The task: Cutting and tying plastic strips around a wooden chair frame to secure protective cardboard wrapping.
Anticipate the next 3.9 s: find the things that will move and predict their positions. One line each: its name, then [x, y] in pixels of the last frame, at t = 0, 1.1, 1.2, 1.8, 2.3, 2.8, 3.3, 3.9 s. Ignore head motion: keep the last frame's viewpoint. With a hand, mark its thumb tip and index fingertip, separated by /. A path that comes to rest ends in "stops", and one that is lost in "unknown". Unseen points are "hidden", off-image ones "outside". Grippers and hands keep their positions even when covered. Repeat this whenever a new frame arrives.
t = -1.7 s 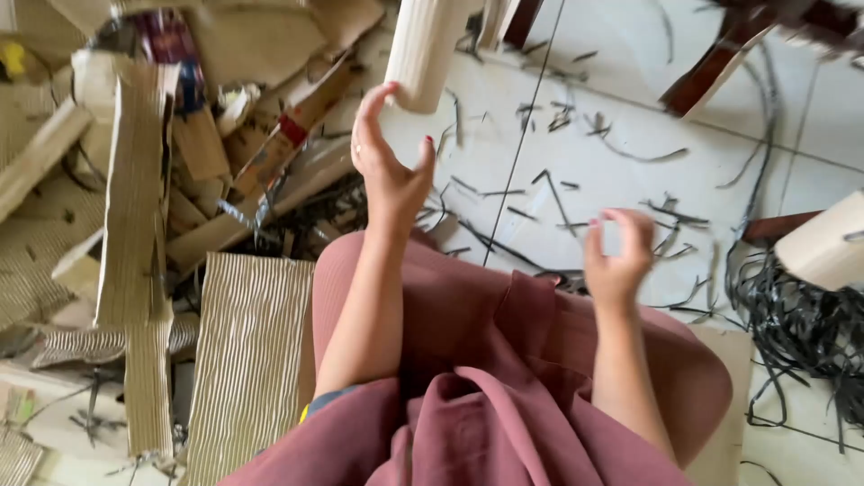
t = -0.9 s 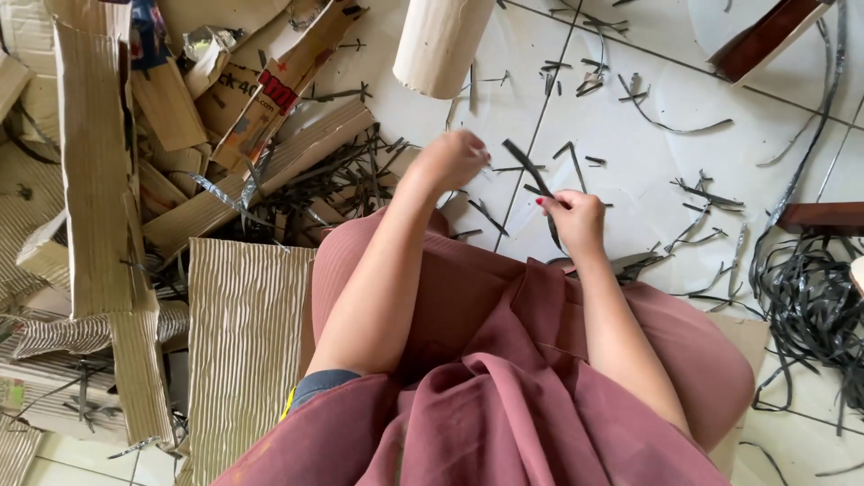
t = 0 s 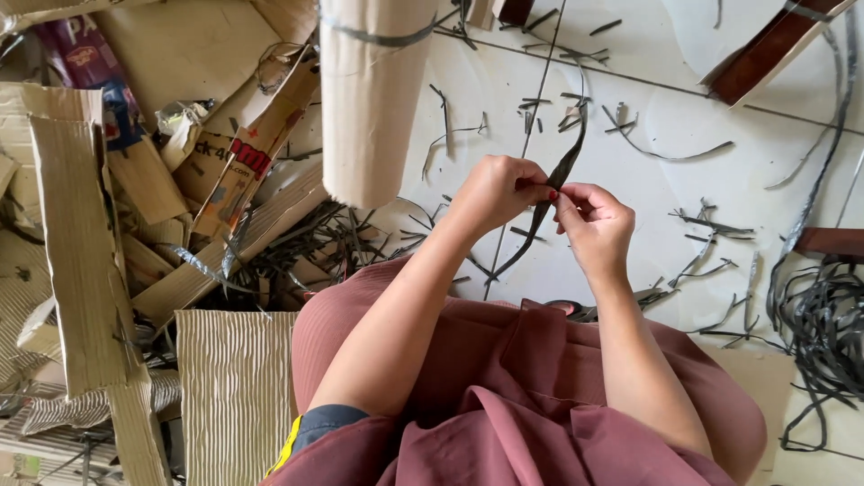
black plastic strip: [558, 181] [447, 66] [472, 84] [561, 180] [566, 178] [569, 182] [569, 188] [533, 138]
left hand: [545, 193]/[542, 187] [436, 91]/[441, 101] [459, 114]/[466, 120] [544, 192]/[544, 191] [545, 192]/[546, 191] [555, 196]/[555, 192] [558, 197]/[557, 193] [497, 122]/[498, 127]
right hand: [558, 195]/[558, 192] [609, 196]/[609, 194] [600, 194]/[596, 188] [567, 189]/[561, 195] [547, 201]/[554, 196] [569, 193]/[564, 196] [570, 197]/[564, 200] [611, 189]/[610, 192]

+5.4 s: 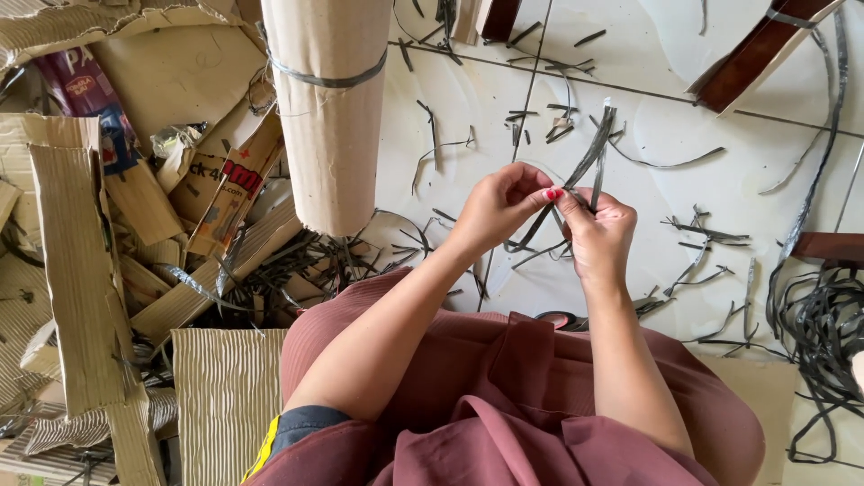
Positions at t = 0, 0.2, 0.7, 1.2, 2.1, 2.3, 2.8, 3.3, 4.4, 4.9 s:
black plastic strip: [567, 186] [565, 188] [556, 197] [554, 202] [561, 211] [559, 211] [562, 220] [565, 201] [585, 205] [586, 203]
left hand: [555, 196]/[549, 187] [559, 196]/[554, 185] [548, 199]/[551, 196] [547, 207]/[549, 204] [550, 211]/[552, 211] [552, 213]/[554, 213] [560, 204]/[565, 192] [552, 199]/[560, 199] [565, 211]/[568, 209] [571, 217]/[571, 206]
right hand: [557, 188]/[560, 199] [551, 194]/[554, 208] [540, 208]/[554, 230] [557, 203]/[564, 198] [571, 216]/[571, 208] [573, 205]/[574, 197] [559, 202]/[574, 209] [549, 213]/[571, 219] [583, 200]/[586, 205] [577, 201]/[582, 204]

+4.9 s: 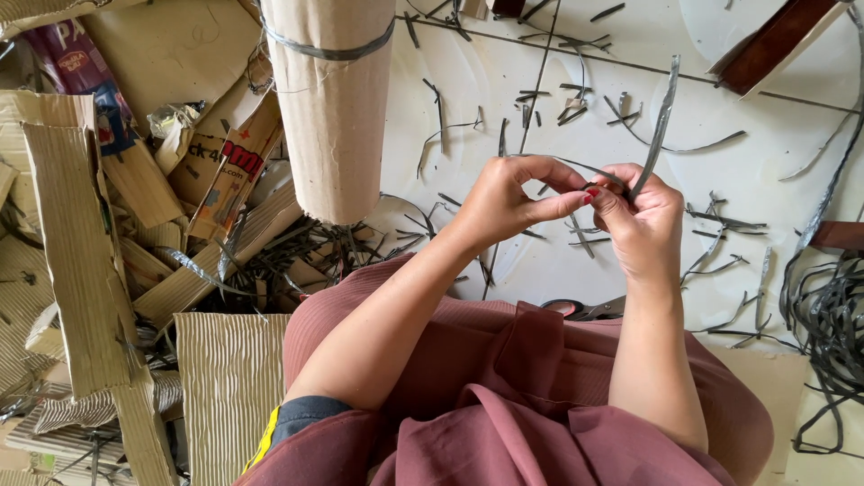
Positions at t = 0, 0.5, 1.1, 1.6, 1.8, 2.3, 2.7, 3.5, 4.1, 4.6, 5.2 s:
black plastic strip: [597, 186] [584, 187] [576, 181] [609, 180] [604, 194] [590, 183] [604, 170] [589, 181] [559, 182] stops
left hand: [581, 201]/[581, 189] [572, 185]/[575, 180] [559, 152]/[568, 156] [566, 180]/[565, 156] [555, 201]/[556, 196] [547, 181]/[540, 207] [497, 97]/[499, 129] [533, 194]/[532, 175] [547, 179]/[547, 174] [551, 188]/[549, 181] [554, 195]/[545, 184]
right hand: [587, 183]/[592, 187] [583, 189]/[590, 185] [595, 181]/[599, 181] [651, 161]/[647, 163] [656, 153]/[657, 156] [609, 187]/[606, 191] [620, 167]/[608, 182] [593, 160]/[581, 167] [551, 185]/[558, 183] [564, 184]/[567, 182] [562, 186]/[562, 186]

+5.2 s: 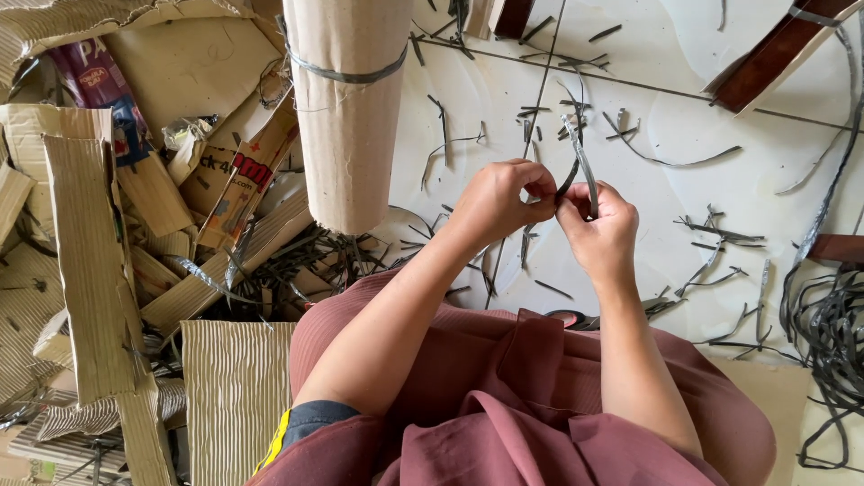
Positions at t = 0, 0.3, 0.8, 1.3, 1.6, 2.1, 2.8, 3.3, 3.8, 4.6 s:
black plastic strip: [563, 192] [567, 193] [572, 195] [575, 205] [587, 224] [549, 197] [507, 264] stops
folded cardboard strip with red print: [251, 169] [251, 169] [251, 169] [251, 169] [251, 169] [251, 169] [251, 169] [251, 169] [293, 138] [600, 197]
left hand: [554, 208]/[546, 198] [556, 203]/[553, 200] [557, 188]/[561, 187] [514, 137]/[519, 133] [554, 221]/[551, 210] [515, 219]/[531, 191] [423, 221]/[424, 195] [293, 151]/[274, 135] [262, 179]/[250, 174] [506, 263]/[522, 234]
right hand: [562, 200]/[562, 200] [570, 203]/[567, 205] [589, 197]/[585, 194] [599, 191]/[607, 176] [619, 178]/[624, 191] [522, 221]/[557, 175] [516, 306]/[519, 278] [495, 292]/[487, 270] [495, 291]/[488, 274] [622, 235]/[623, 190]

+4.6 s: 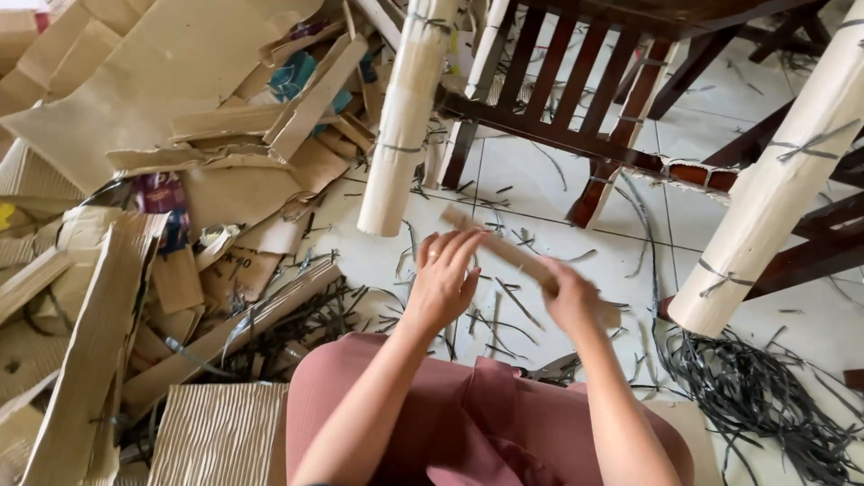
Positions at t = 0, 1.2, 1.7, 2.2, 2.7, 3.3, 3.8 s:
black plastic strip: [494, 313] [494, 313] [494, 313] [494, 313] [486, 248] [528, 259] [678, 321]
folded cardboard strip with red print: [527, 263] [571, 135] [580, 141] stops
left hand: [477, 269]/[486, 231] [487, 295]/[506, 276] [488, 290]/[502, 274] [465, 285]/[475, 272] [469, 288]/[474, 277] [509, 277]/[515, 277] [541, 288]/[545, 292]
right hand: [544, 287]/[538, 257] [575, 147]/[582, 120] [576, 150]/[595, 114] [511, 292]/[514, 293] [489, 266]/[494, 268] [528, 249]/[527, 252] [663, 224]/[655, 220]

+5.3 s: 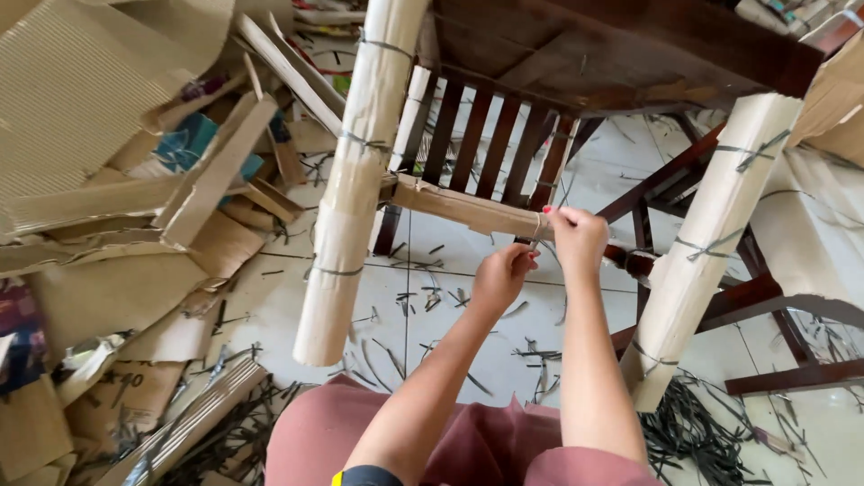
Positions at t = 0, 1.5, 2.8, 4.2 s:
black plastic strip: [539, 232] [522, 225] [496, 220] [394, 185]
left hand: [531, 260]/[533, 255] [512, 250]/[524, 243] [475, 249]/[484, 244] [389, 194]/[387, 185]
right hand: [549, 213]/[554, 213] [531, 209]/[520, 198] [523, 180]/[513, 167] [432, 175]/[426, 164]

